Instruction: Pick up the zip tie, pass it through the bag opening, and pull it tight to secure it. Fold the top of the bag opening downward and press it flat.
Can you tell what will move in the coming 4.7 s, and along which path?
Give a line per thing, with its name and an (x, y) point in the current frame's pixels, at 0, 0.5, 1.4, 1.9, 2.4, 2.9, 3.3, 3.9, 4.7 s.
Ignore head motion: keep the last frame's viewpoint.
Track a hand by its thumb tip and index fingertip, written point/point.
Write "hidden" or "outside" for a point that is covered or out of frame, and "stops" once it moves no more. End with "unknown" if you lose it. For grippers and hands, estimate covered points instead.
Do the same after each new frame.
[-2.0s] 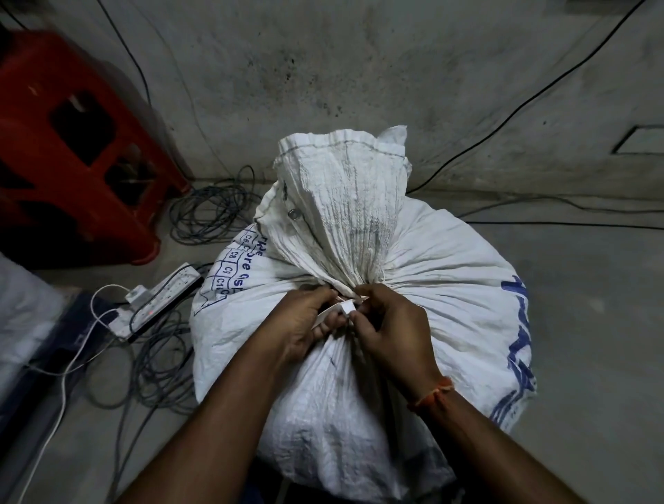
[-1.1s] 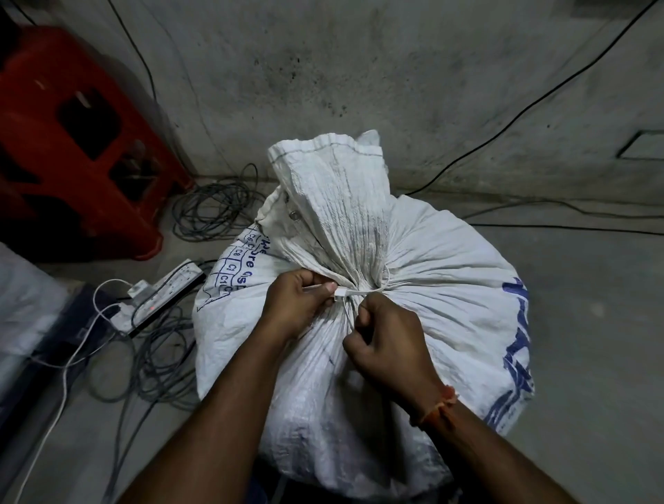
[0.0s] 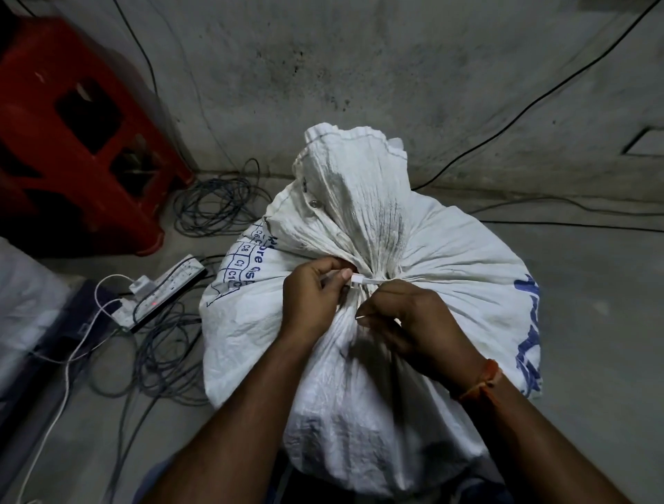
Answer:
white zip tie with tag: (357, 280) (366, 285) (369, 281) (366, 282) (366, 281) (367, 282) (369, 283) (367, 286) (370, 313)
left hand: (347, 271)/(350, 274) (355, 278)/(359, 277) (356, 276)/(357, 276) (355, 275)/(357, 275) (356, 277)/(358, 276) (355, 277)/(358, 277) (355, 278)/(358, 276) (357, 280)/(359, 278) (362, 260)/(335, 248)
right hand: (361, 317)/(363, 318) (361, 319)/(362, 321) (380, 303)/(389, 314) (351, 300)/(377, 296) (366, 294)/(378, 299) (370, 294)/(383, 297) (369, 299)/(368, 273) (358, 289)/(378, 286) (386, 264)/(411, 247)

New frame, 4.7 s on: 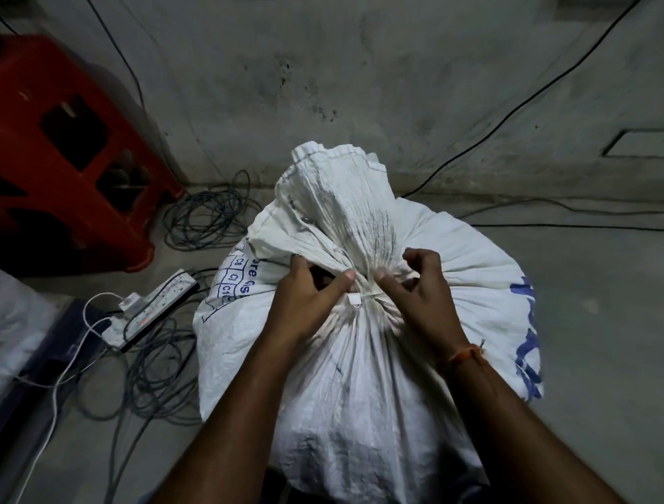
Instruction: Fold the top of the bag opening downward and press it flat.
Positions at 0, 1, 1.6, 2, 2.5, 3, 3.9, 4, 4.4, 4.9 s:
white woven sack: (363, 333) (381, 367) (365, 371) (363, 386) (377, 390) (360, 366) (360, 359) (363, 355) (369, 335) outside
white zip tie with tag: (355, 299) (355, 299) (355, 299) (355, 299) (355, 299) (355, 299) (355, 299) (355, 299) (358, 282) hidden
left hand: (353, 272)/(326, 260) (420, 153)/(403, 170) (357, 203)/(278, 182) (391, 283)/(364, 243) (395, 232)/(368, 272) (375, 295)/(367, 248) (316, 384)/(328, 285) (333, 345)/(329, 283) (342, 303)/(328, 284) outside
right hand: (377, 274)/(401, 257) (417, 194)/(408, 196) (391, 191)/(395, 220) (384, 180)/(379, 227) (388, 293)/(388, 231) (371, 279)/(369, 290) (399, 369)/(379, 276) (392, 350)/(381, 279) (393, 286)/(396, 264) outside

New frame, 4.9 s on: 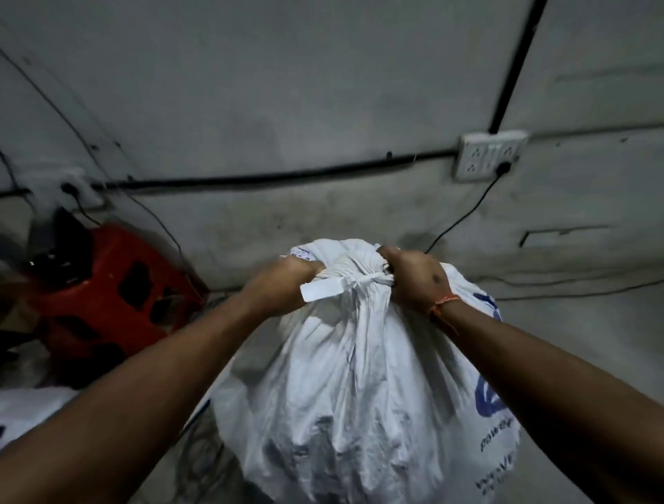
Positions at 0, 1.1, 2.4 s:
white woven sack: (363, 374) outside (597, 335)
white zip tie with tag: (348, 283) hidden (657, 297)
left hand: (323, 284)/(311, 285) outside (587, 337)/(564, 312)
right hand: (375, 278)/(378, 254) outside (623, 341)/(599, 308)

